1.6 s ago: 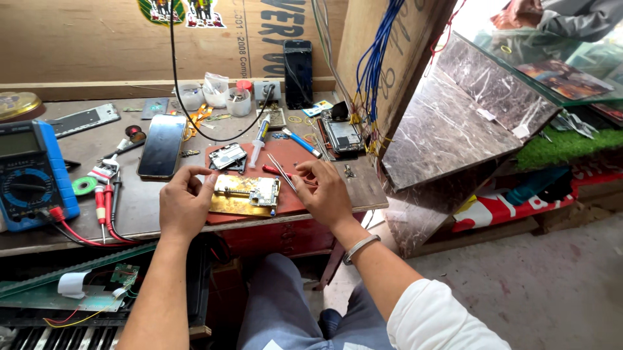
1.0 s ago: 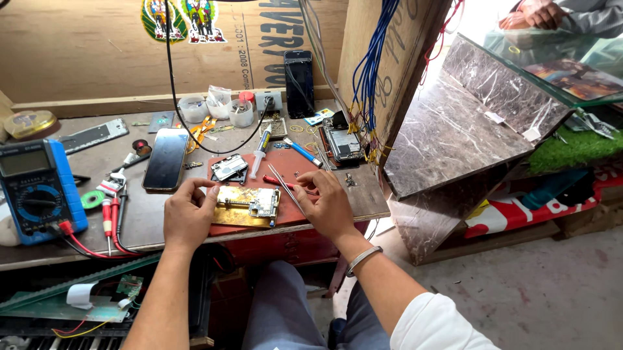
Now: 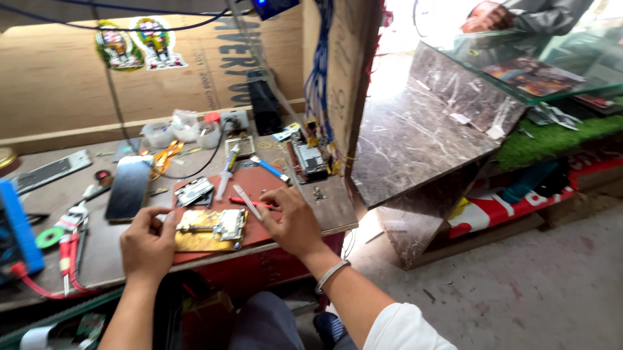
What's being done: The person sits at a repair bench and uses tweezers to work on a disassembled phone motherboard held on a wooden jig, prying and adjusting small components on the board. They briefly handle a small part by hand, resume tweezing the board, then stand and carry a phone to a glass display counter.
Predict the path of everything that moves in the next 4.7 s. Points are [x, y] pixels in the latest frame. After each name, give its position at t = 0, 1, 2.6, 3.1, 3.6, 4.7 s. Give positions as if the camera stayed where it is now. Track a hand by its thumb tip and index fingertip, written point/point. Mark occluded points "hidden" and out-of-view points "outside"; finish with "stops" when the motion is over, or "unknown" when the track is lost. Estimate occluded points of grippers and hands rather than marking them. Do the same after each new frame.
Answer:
metal tweezers: [247, 202] [249, 199] [280, 206] hidden hidden hidden
left hand: [177, 209]/[170, 210] [170, 212]/[159, 210] [486, 163]/[494, 132] [474, 122]/[465, 116] [462, 117]/[455, 117] [479, 108]/[475, 98]
right hand: [259, 205]/[263, 198] [258, 214]/[263, 206] [493, 328]/[488, 325] unknown

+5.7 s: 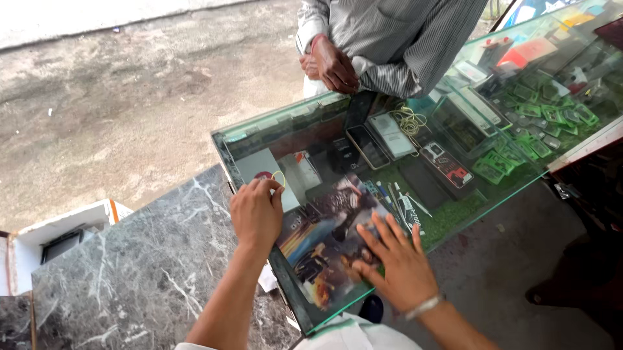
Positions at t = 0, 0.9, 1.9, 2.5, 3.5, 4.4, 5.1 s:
printed picture mat: [333, 240] [258, 133] [337, 222] [346, 221] stops
yellow rubber band: [278, 179] [218, 280] [329, 228] [353, 227] [352, 228] [354, 228] [348, 229]
smartphone in black case: [424, 183] [424, 183] [424, 183] [424, 183] [424, 183] [419, 178] [553, 230]
left hand: [281, 189]/[278, 188] [212, 293]/[211, 297] [321, 238]/[319, 234] [348, 236]/[344, 232] [349, 240]/[345, 235] [350, 237]/[345, 234] [344, 239]/[342, 235]
right hand: [358, 263]/[362, 223] [257, 161]/[270, 114] [352, 279]/[349, 230] [400, 254]/[403, 247] [491, 212]/[486, 223] [418, 183]/[449, 167] [569, 224]/[544, 213]

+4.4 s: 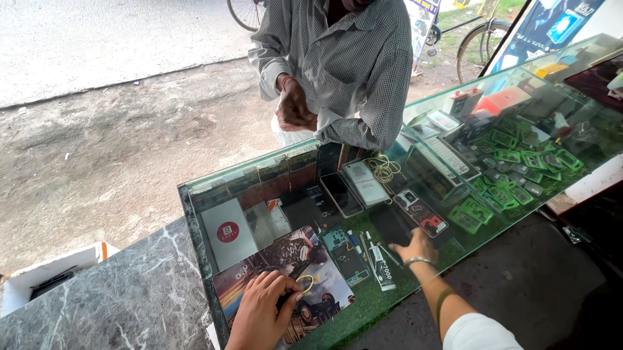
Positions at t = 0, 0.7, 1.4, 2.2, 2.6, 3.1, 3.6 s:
smartphone in black case: [391, 227] [526, 287] [423, 223] [430, 227] [467, 232] [439, 226] [391, 243]
right hand: [378, 235]/[411, 219] [526, 285]/[502, 271] [409, 235]/[404, 244] [413, 237]/[408, 250] [417, 238]/[426, 251] [408, 232]/[403, 248] [415, 241]/[412, 257]

